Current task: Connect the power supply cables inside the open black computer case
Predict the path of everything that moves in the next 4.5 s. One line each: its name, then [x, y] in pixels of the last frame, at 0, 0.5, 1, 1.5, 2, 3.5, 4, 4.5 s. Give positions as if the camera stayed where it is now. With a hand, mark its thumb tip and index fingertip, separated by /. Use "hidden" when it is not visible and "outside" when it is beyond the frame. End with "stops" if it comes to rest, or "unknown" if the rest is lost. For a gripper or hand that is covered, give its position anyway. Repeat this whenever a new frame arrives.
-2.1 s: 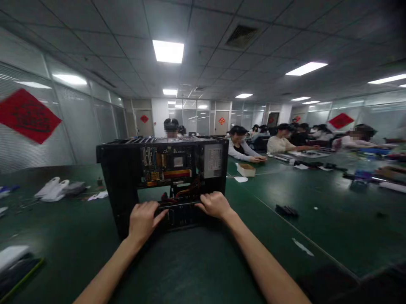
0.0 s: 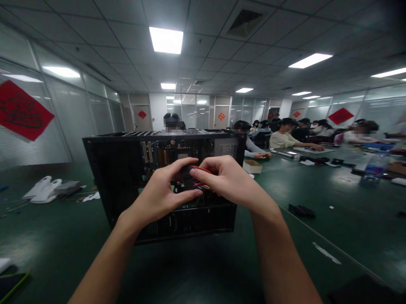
multicolored power cable bundle with black connector: [197, 178] [192, 178] [189, 180] [179, 174] [183, 191] stops
left hand: [202, 193]/[199, 160] [186, 190]/[189, 163] [182, 178]/[184, 157] [171, 167]/[175, 161] [177, 184]/[180, 183] stops
right hand: [191, 172]/[196, 183] [183, 175]/[192, 192] [188, 165]/[199, 187] [184, 164]/[173, 154] [196, 185]/[193, 183] [192, 190]/[191, 188] stops

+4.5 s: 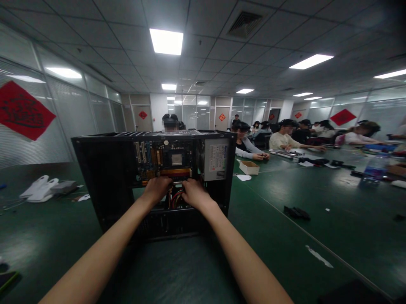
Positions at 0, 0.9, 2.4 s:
left hand: [171, 186]/[173, 186] [182, 198]/[178, 206] [176, 200]/[173, 203]

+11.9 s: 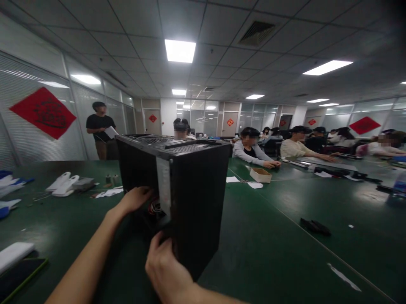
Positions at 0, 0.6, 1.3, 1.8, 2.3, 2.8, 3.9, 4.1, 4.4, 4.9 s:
open black computer case: [173, 203] [180, 184] [177, 188] stops
multicolored power cable bundle with black connector: [155, 207] [155, 207] [184, 202] [181, 205] [185, 191] [187, 188] [183, 192] [187, 195] stops
left hand: [154, 190]/[152, 196] [180, 198]/[169, 207] [182, 215]/[176, 215] [172, 208]/[176, 206] [181, 196]/[181, 194] [185, 197]/[188, 176] [172, 188]/[178, 175] [180, 195]/[186, 182] stops
right hand: [155, 251]/[159, 237] [210, 206]/[215, 207] [214, 210]/[223, 211] [213, 211]/[223, 212] [183, 197]/[184, 183] [186, 176]/[197, 191] [204, 183]/[205, 184] [205, 176]/[205, 179] [204, 175]/[205, 180] [204, 178]/[205, 182]

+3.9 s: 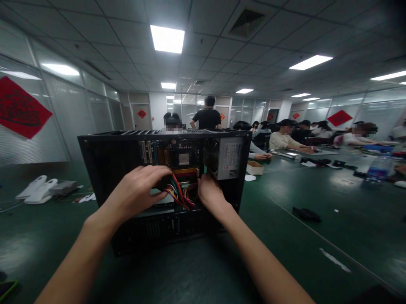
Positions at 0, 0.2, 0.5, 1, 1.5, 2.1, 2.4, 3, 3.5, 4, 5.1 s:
multicolored power cable bundle with black connector: [178, 192] [183, 194] [184, 196] [183, 196] [174, 203] [175, 207] [175, 205] [175, 208] [174, 208] [174, 207] [187, 186]
left hand: [165, 189]/[171, 174] [174, 195]/[180, 181] [176, 197]/[181, 182] [173, 198]/[179, 180] [166, 200]/[168, 173] [161, 197]/[165, 175] [161, 198]/[165, 175] [156, 196]/[164, 178] [155, 197]/[166, 177] [153, 197]/[166, 178] [181, 188]/[181, 163]
right hand: [199, 180]/[201, 181] [201, 172]/[200, 175] [199, 171]/[200, 177] [200, 175]/[200, 179] [201, 175]/[202, 179] [200, 175]/[201, 179] [200, 176]/[200, 179] [200, 176]/[200, 180] [199, 176]/[199, 180] [199, 177]/[199, 181] [187, 169]/[190, 184]

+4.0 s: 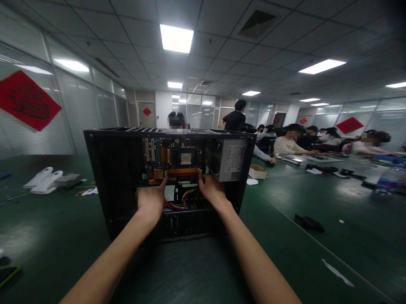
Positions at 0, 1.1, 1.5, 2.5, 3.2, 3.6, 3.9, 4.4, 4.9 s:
multicolored power cable bundle with black connector: [174, 205] [189, 185] [188, 187] [183, 187] [182, 191] [188, 193] [186, 194] stops
left hand: [154, 194]/[167, 176] [182, 187]/[183, 162] [181, 188]/[183, 169] [171, 180]/[175, 167] [174, 181]/[175, 177] [182, 187]/[184, 186] [180, 186]/[181, 184] stops
right hand: [200, 177]/[200, 181] [188, 169]/[191, 184] [188, 172]/[189, 192] [187, 168]/[189, 186] [191, 179]/[184, 176] [198, 187]/[197, 184] [196, 190]/[197, 186] stops

